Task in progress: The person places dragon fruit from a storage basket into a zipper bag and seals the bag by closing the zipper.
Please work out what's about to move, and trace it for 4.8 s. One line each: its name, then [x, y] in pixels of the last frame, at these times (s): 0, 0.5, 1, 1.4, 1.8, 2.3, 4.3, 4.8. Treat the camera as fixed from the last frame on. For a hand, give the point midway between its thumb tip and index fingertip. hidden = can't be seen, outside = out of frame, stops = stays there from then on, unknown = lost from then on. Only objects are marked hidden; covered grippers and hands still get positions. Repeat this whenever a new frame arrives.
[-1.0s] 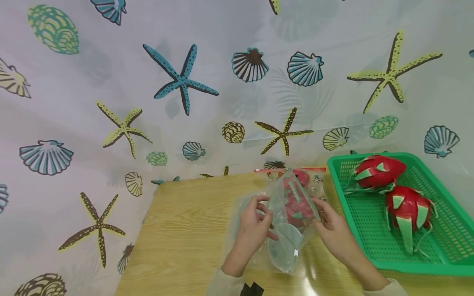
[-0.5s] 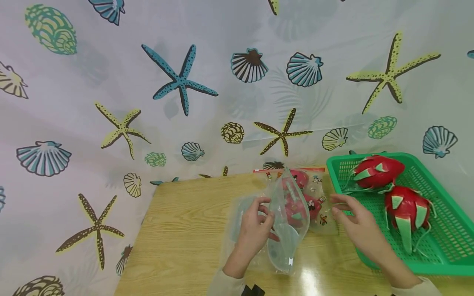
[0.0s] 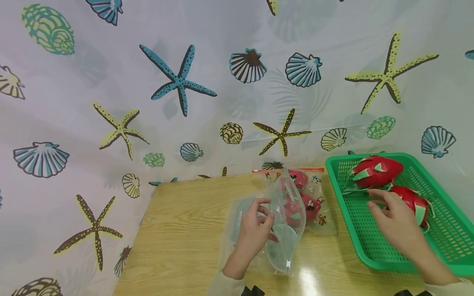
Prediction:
red dragon fruit: [410, 206] [405, 207] [405, 207] [403, 206] [403, 207] [404, 210] [409, 215] [406, 215]
right hand: [362, 193] [382, 195] [393, 202] [396, 199] [394, 202] [395, 204] [417, 204] [419, 205]

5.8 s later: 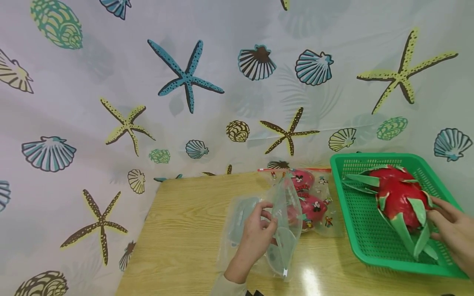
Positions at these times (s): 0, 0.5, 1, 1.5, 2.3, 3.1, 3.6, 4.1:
translucent zipper bag with white slider: [268, 227] [269, 227] [269, 228] [269, 229] [267, 231] [261, 233] [257, 236] [254, 239]
red dragon fruit: [404, 204] [386, 204] [365, 204] [346, 205] [320, 211] [312, 225] [308, 234] [307, 239]
left hand: [276, 209] [277, 209] [278, 210] [279, 210] [285, 209] [284, 209] [288, 210] [299, 219]

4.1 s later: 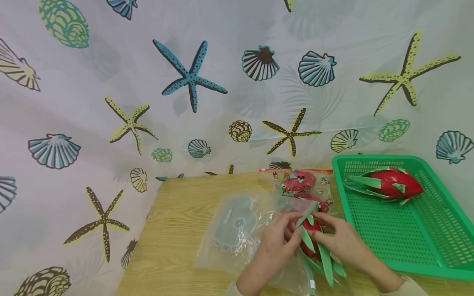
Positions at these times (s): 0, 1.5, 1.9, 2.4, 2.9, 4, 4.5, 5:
translucent zipper bag with white slider: [256, 238] [274, 244] [275, 244] [278, 247] [279, 246] [274, 222] [259, 211] [254, 208]
red dragon fruit: [310, 238] [269, 252] [269, 252] [269, 252] [269, 252] [252, 239] [244, 227] [243, 231]
left hand: [301, 219] [304, 220] [314, 246] [332, 287] [325, 279] [242, 216] [213, 190] [204, 179]
right hand: [307, 218] [305, 203] [306, 199] [310, 199] [313, 200] [309, 195] [305, 188] [302, 174]

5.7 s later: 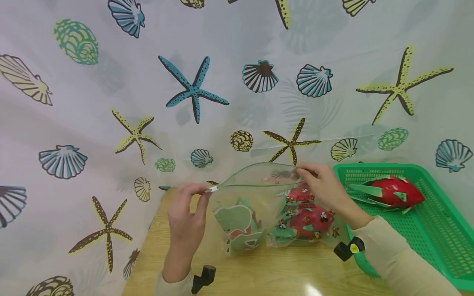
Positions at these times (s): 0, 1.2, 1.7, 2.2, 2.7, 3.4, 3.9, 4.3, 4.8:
translucent zipper bag with white slider: [253, 206] [283, 220] [284, 218] [286, 217] [286, 220] stops
red dragon fruit: [242, 229] [263, 241] [259, 243] [255, 245] stops
left hand: [213, 187] [265, 218] [278, 209] [283, 200] [276, 192] [267, 196] [269, 196] stops
right hand: [293, 169] [319, 183] [317, 182] [318, 183] [308, 213] [326, 208] [344, 195] [363, 193] [378, 190]

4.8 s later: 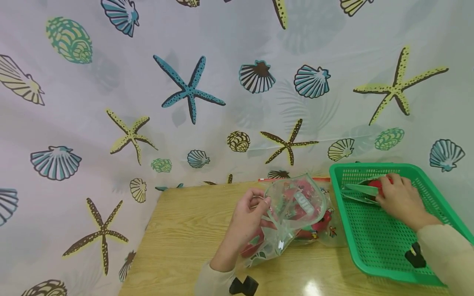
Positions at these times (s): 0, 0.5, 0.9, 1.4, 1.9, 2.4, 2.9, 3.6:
red dragon fruit: [390, 191] [388, 191] [388, 194] [387, 199] [388, 208] [390, 214] [389, 216] [382, 217]
right hand: [373, 186] [374, 192] [375, 190] [374, 194] [374, 198] [379, 200] stops

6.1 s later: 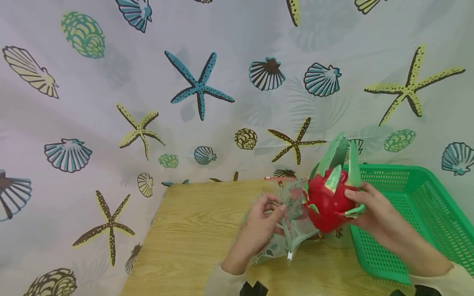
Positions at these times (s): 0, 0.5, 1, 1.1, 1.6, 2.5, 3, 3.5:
translucent zipper bag with white slider: [285, 226] [282, 229] [281, 229] [281, 229] [279, 233] [272, 233] [270, 228] [271, 225]
red dragon fruit: [331, 201] [311, 203] [305, 207] [304, 208] [299, 212] [286, 219] [278, 221] [279, 222]
left hand: [284, 202] [282, 199] [281, 195] [282, 194] [281, 190] [278, 187] [264, 182] [264, 183]
right hand: [343, 184] [324, 200] [317, 210] [315, 213] [307, 227] [294, 233] [294, 216] [290, 214]

